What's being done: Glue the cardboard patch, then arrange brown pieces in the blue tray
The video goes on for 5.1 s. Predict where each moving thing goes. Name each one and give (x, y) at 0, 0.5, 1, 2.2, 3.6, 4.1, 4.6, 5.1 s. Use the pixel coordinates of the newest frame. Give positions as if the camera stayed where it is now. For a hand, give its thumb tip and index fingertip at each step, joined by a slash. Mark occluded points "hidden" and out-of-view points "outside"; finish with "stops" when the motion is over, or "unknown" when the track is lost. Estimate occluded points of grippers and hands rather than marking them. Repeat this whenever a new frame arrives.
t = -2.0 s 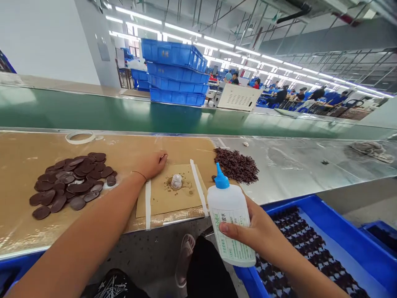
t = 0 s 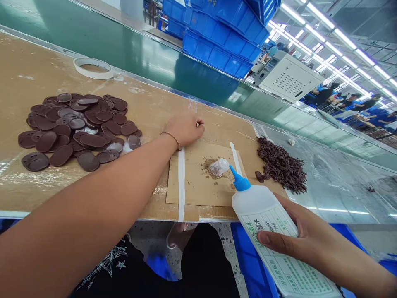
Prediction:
white glue bottle with blue nozzle: (277, 240) (279, 240) (280, 240) (284, 239) (279, 235) (279, 234) stops
right hand: (258, 238)/(246, 201) (256, 235)/(246, 204) (259, 237)/(248, 203) (264, 234)/(247, 195) (258, 228)/(252, 202) unknown

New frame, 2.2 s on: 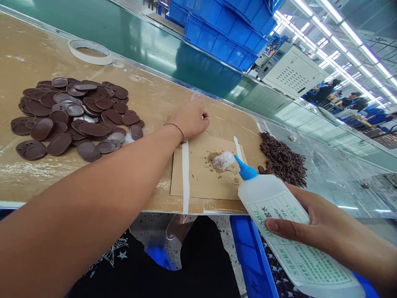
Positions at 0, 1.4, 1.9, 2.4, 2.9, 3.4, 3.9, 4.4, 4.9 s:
white glue bottle with blue nozzle: (288, 232) (284, 228) (283, 227) (283, 225) (282, 224) stops
right hand: (269, 227)/(252, 189) (264, 221)/(256, 196) unknown

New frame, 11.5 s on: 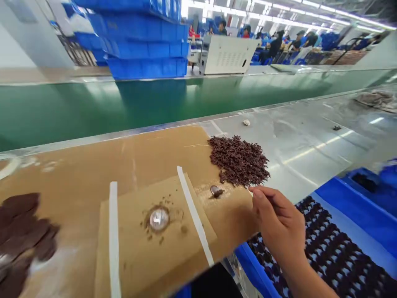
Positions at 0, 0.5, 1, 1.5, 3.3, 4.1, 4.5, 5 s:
small brown assembled plastic piece: (216, 192) (216, 192) (224, 192) outside outside (344, 222) stops
right hand: (254, 193)/(248, 194) (228, 190)/(223, 179) (226, 196)/(226, 193) unknown

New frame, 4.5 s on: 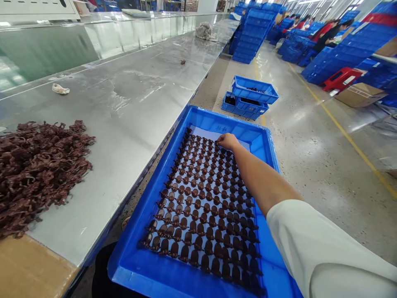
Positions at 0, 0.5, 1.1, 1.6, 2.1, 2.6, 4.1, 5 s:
right hand: (219, 144)/(217, 143) (219, 144)/(219, 143) (251, 175)/(252, 181) (263, 285)/(256, 295) (257, 283)/(246, 290) (244, 279)/(226, 280) (188, 264)/(169, 267) (186, 245)/(173, 248)

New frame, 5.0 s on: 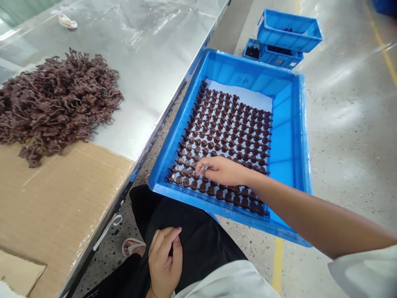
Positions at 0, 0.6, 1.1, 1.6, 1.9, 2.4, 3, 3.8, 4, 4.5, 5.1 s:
left hand: (173, 237)/(181, 230) (178, 242)/(185, 234) (214, 265)/(210, 265) (211, 262)/(205, 281) (210, 261)/(204, 281) (204, 259)/(200, 279) (199, 255)/(196, 276) (193, 251)/(191, 273) (193, 251)/(190, 272) (187, 244)/(185, 266) (184, 243)/(182, 266)
right hand: (207, 174)/(196, 175) (247, 167)/(243, 168) (267, 175)/(260, 177) (266, 196)/(257, 198) (259, 192)/(247, 194) (245, 188)/(230, 188) (225, 182)/(211, 184) (200, 178)/(187, 175) (195, 176)/(182, 173) (200, 163)/(188, 157) (201, 164)/(189, 159)

